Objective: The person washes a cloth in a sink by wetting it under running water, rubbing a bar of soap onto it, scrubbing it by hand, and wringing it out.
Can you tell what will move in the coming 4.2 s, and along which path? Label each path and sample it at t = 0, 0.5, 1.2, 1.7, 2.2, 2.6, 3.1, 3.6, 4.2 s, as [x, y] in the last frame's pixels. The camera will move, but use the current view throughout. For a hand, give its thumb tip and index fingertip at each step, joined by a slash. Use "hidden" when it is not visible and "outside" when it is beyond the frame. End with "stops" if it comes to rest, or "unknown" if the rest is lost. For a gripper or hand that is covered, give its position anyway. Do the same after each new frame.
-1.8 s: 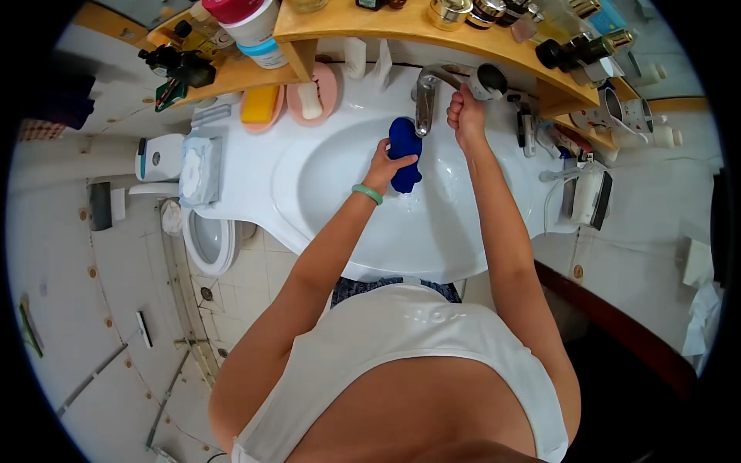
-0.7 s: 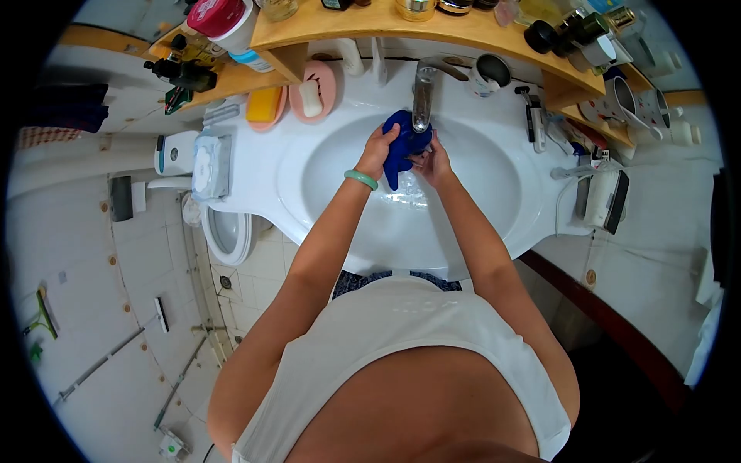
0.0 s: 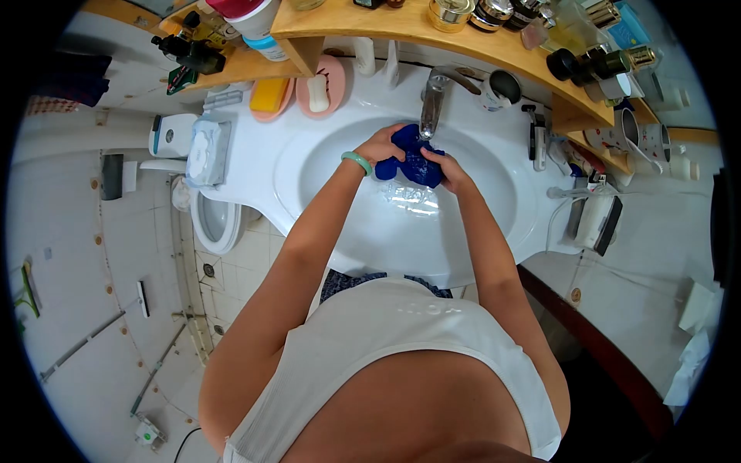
left hand: [405, 158]/[416, 131] [389, 131]/[412, 141] [397, 150]/[393, 135] [395, 147]/[400, 141] [408, 135]/[419, 135] [397, 144]/[399, 140] [410, 145]/[420, 154] [406, 139]/[416, 151] [394, 149]/[407, 144]
right hand: [423, 149]/[417, 153] [411, 153]/[415, 141] [431, 141]/[431, 139] [422, 149]/[424, 140] [395, 148]/[414, 165] [435, 139]/[434, 136] [386, 167]/[400, 162] [402, 148]/[413, 147] [397, 159]/[400, 142]

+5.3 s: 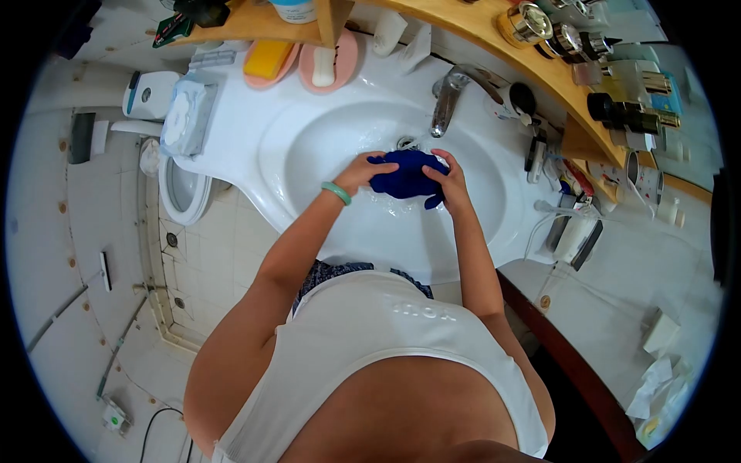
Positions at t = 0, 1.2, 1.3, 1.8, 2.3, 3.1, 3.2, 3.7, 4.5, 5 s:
blue cloth: [406, 175] [416, 155] [404, 155] [400, 150] [424, 150] [438, 155] [438, 155] [421, 161] [414, 159] [417, 164]
left hand: [398, 164]/[397, 164] [378, 154]/[384, 138] [374, 146]/[381, 137] [362, 114]/[369, 118] [395, 118]/[408, 126] [412, 127]/[428, 133] [411, 129]/[426, 130] [418, 147]/[426, 139] [404, 133]/[405, 133] [442, 135]/[436, 135]
right hand: [424, 167]/[431, 151] [423, 160]/[430, 133] [424, 164]/[433, 136] [447, 138]/[450, 131] [474, 142]/[477, 136] [419, 155]/[428, 147] [416, 154]/[425, 148] [438, 142]/[440, 133] [399, 175]/[403, 158] [406, 193]/[402, 179]

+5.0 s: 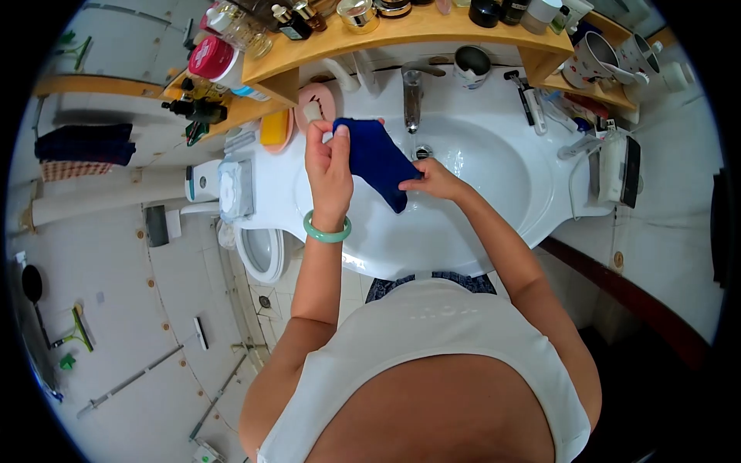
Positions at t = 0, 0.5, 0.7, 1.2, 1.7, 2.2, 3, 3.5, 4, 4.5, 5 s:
blue cloth: [377, 159] [380, 163] [384, 174] [395, 189] [356, 183] [367, 202] [346, 213] [349, 213] [366, 193] [375, 191] [378, 190]
yellow soap bar: [274, 127] [274, 127] [274, 127] [274, 127] [274, 127] [274, 127] [266, 112] [342, 178] [357, 208] [363, 218] [367, 206]
left hand: [344, 127]/[344, 129] [313, 160]/[312, 162] [329, 183]/[329, 183] [399, 193]/[391, 194] [355, 170]/[354, 178] [347, 223]/[347, 220] [353, 241]/[347, 241] [343, 240]/[336, 231] [360, 249]/[351, 245] [368, 247]/[359, 245] [367, 248]/[359, 250]
right hand: [401, 189]/[397, 179] [428, 129]/[433, 136] [426, 130]/[432, 123] [416, 171]/[407, 161] [433, 97]/[426, 71] [357, 137]/[343, 117] [263, 129]/[277, 102] [325, 185]/[344, 153] [352, 220]/[361, 194] [360, 230]/[367, 204] [367, 221]/[376, 194]

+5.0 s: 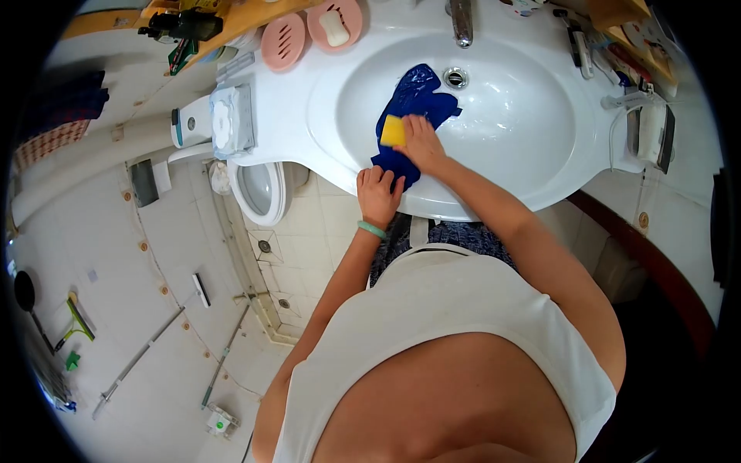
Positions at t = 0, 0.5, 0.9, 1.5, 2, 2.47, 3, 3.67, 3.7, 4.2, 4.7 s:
blue cloth: [415, 111] [417, 114] [414, 129] [422, 116] [431, 137] [439, 150] [448, 113] [432, 132] [430, 132] [433, 122] [416, 125]
yellow soap bar: [395, 131] [396, 121] [402, 91] [489, 151] [466, 135] [441, 108] [427, 138] [464, 100] [468, 104] [436, 160] [443, 176]
left hand: [401, 179]/[392, 182] [403, 178]/[394, 181] [403, 180]/[395, 182] [417, 105]/[400, 102] [424, 122]/[443, 122] [421, 130]/[437, 121] [426, 127]/[448, 119] [397, 124]/[428, 109] [396, 125]/[426, 108] [413, 141]/[433, 136] [389, 124]/[408, 114]
right hand: [395, 149]/[406, 117] [398, 136]/[409, 106] [407, 111]/[416, 84] [482, 158]/[474, 143] [445, 146]/[471, 126] [426, 132]/[450, 112] [424, 145]/[445, 117] [448, 114]/[456, 103] [451, 120]/[458, 108] [434, 184]/[430, 160] [444, 198]/[426, 176]

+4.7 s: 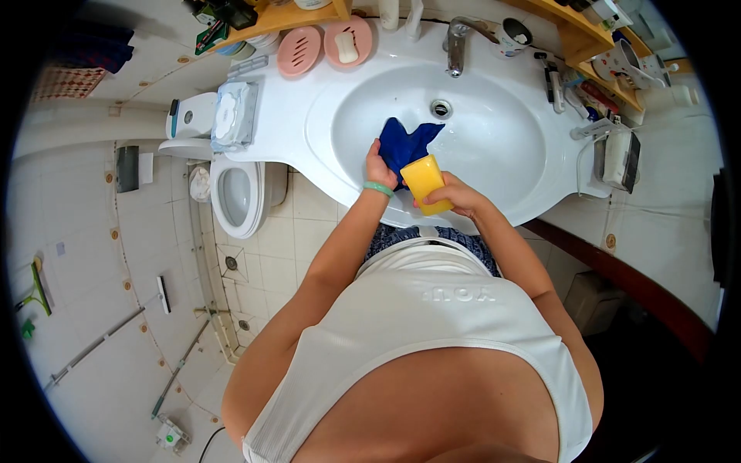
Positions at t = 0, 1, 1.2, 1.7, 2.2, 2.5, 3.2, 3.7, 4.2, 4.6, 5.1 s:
blue cloth: [404, 142] [424, 130] [416, 166] [422, 158] [404, 163] [409, 161] [447, 146] [444, 148] [447, 153] [437, 137] [430, 158]
yellow soap bar: [426, 184] [404, 162] [413, 124] [429, 115] [475, 169] [471, 176] [481, 168] [492, 172] [473, 177] [448, 154] [430, 140]
left hand: [380, 139]/[398, 132] [399, 141]/[417, 134] [402, 136]/[424, 126] [405, 142]/[430, 134] [367, 158]/[362, 153] [401, 151]/[392, 132] [440, 121]/[465, 123] [418, 140]/[434, 137] [432, 152]/[440, 147] [430, 128]/[456, 126] [419, 134]/[445, 130]
right hand: [427, 201]/[411, 183] [399, 175]/[416, 137] [405, 137]/[425, 108] [417, 117]/[438, 107] [482, 145]/[470, 159] [480, 153]/[464, 166] [504, 145]/[479, 158] [510, 150]/[485, 161] [486, 152]/[465, 162] [435, 162]/[463, 137] [418, 149]/[444, 127]

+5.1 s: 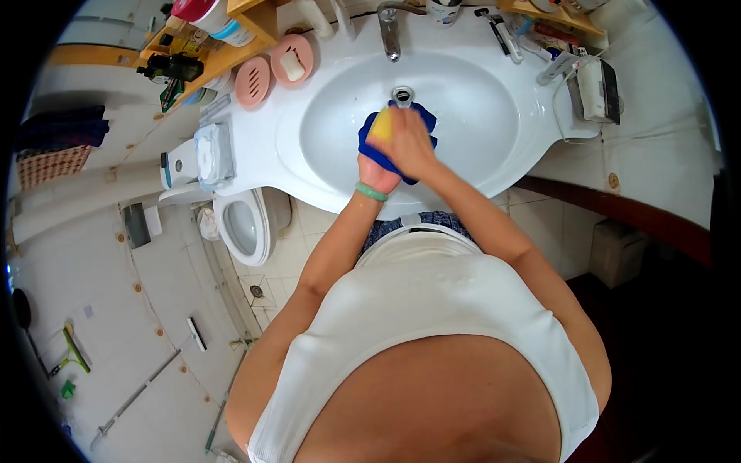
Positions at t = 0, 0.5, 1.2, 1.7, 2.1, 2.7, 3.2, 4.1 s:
blue cloth: [388, 146] [391, 152] [398, 144] [401, 144] [409, 128] [402, 151] [397, 149] [389, 147]
yellow soap bar: [382, 128] [388, 119] [453, 152] [464, 159] [403, 142] [399, 114] [430, 125] [443, 153]
left hand: [370, 127]/[395, 114] [375, 132]/[397, 121] [373, 133]/[362, 123] [390, 129]/[404, 127] [387, 129]/[412, 126] [377, 130]/[403, 121] [365, 130]/[389, 129] [386, 134]/[395, 135]
right hand: [373, 140]/[393, 113] [376, 128]/[397, 110] [470, 125]/[442, 141] [476, 133]/[455, 145] [395, 145]/[414, 126] [387, 124]/[409, 107] [419, 113]/[427, 127] [442, 129]/[435, 145]

